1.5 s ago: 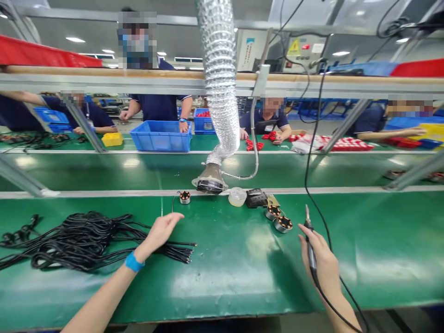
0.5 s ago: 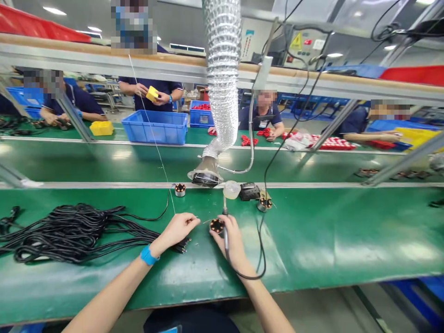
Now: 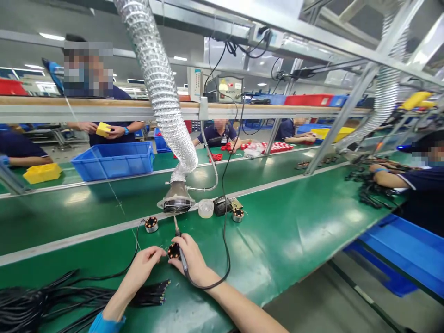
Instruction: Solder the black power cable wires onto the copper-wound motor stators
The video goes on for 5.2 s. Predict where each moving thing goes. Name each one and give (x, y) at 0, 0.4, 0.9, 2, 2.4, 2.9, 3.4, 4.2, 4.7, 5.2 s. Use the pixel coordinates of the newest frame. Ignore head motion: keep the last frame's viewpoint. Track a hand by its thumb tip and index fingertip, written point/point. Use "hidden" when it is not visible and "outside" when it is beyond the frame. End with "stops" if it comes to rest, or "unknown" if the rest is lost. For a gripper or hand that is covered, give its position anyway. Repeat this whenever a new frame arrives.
soldering iron: (181, 250) (184, 252) (182, 251) (182, 251) (183, 252) (182, 254) (179, 252) (182, 255) (172, 260) (175, 255)
copper-wound stator: (175, 251) (176, 252) (172, 250) (172, 251) (173, 251) (171, 252) (167, 251) (173, 253) (163, 257) (166, 251)
solder wire strand: (125, 215) (123, 214) (118, 188) (119, 196) (107, 205) (113, 203) (87, 210) (133, 201) (137, 207) (141, 214)
black power cable: hidden hidden hidden hidden hidden (105, 295) (77, 302) (158, 273) (152, 267) (145, 259)
left hand: (164, 249)/(165, 257) (165, 243)/(167, 249) (166, 234)/(169, 245) (163, 249)/(163, 262) (124, 286)/(126, 295) (118, 283)/(117, 289) (87, 286)/(91, 286) (152, 271)/(155, 275) unknown
right hand: (171, 264)/(171, 243) (175, 262)/(174, 245) (174, 257)/(171, 245) (172, 257)/(172, 244) (173, 256)/(172, 244) (172, 256)/(172, 244) (169, 256)/(170, 243) (172, 263)/(173, 246) (157, 273)/(162, 247) (161, 257)/(161, 244)

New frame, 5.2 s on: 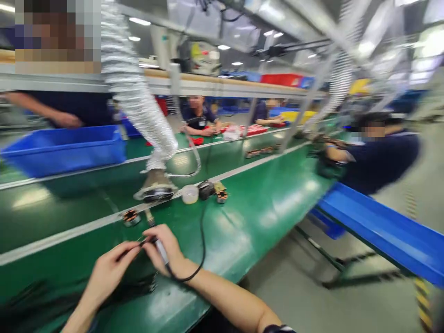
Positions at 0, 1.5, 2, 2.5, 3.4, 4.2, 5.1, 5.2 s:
soldering iron: (159, 244) hidden hidden (151, 252) (164, 237) (168, 234) (142, 241) (140, 243)
copper-wound stator: (148, 242) hidden hidden (144, 250) (139, 245) (139, 245) (135, 248) (133, 250)
solder wire strand: (113, 208) hidden hidden hidden (71, 190) (70, 189) (76, 195) (79, 194)
black power cable: (125, 254) hidden hidden hidden (86, 290) stops

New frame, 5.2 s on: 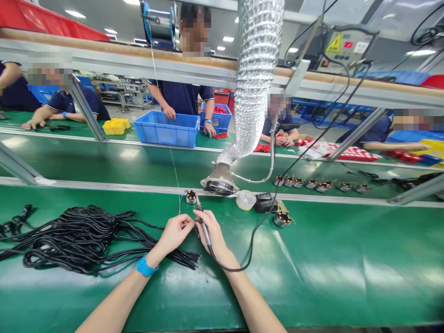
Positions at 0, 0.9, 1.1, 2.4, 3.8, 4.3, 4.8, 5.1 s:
soldering iron: (204, 228) (208, 227) (209, 225) (228, 238) (208, 228) (214, 227) (203, 234) (204, 234)
solder wire strand: (174, 166) (175, 163) (174, 165) (174, 165) (176, 169) (175, 165) (179, 171) (184, 175)
black power cable: (161, 240) (159, 242) (159, 242) (158, 242) (162, 238) (161, 240) (174, 232) (184, 229)
left hand: (194, 222)/(193, 227) (191, 222)/(191, 227) (191, 222)/(192, 226) (193, 222)/(193, 227) (195, 222)/(194, 228) (195, 223)/(193, 228) (195, 226)/(194, 230) (199, 231)/(195, 233)
right hand: (200, 223)/(194, 212) (201, 223)/(198, 214) (200, 222)/(198, 213) (216, 228)/(209, 232) (202, 224)/(200, 214) (209, 222)/(206, 214) (199, 229)/(194, 218) (199, 233)/(195, 220)

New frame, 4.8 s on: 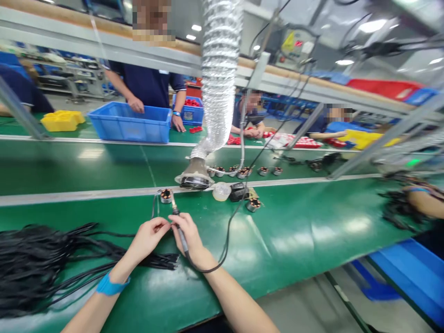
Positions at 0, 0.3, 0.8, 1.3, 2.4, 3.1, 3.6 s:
soldering iron: (180, 231) (182, 231) (179, 237) (188, 234) (207, 252) (211, 248) (213, 248)
solder wire strand: (149, 168) (155, 173) (158, 205) hidden (142, 165) stops
black power cable: (149, 235) (160, 230) (165, 231) hidden (140, 250) stops
left hand: (172, 224)/(172, 229) (176, 230)/(173, 231) (194, 234)/(193, 232) unknown
right hand: (177, 227)/(169, 217) (177, 231)/(172, 219) (173, 240)/(171, 224) (180, 235)/(181, 220) (197, 242)/(188, 247) (202, 238)/(194, 242) (204, 237)/(195, 241)

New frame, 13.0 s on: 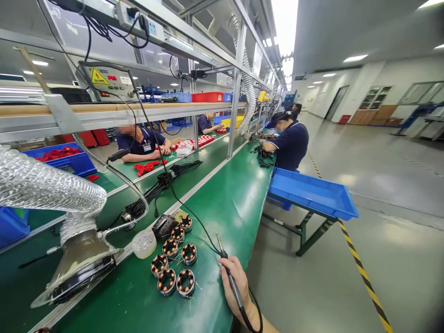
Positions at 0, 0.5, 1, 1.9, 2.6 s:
copper-wound stator: hidden hidden outside (151, 310) (147, 318)
copper-wound stator: hidden hidden outside (180, 304) (178, 305)
right hand: (225, 268)/(219, 261) (224, 268)/(220, 261) (220, 269)/(217, 262) (216, 271)/(214, 261) (215, 272)/(214, 263)

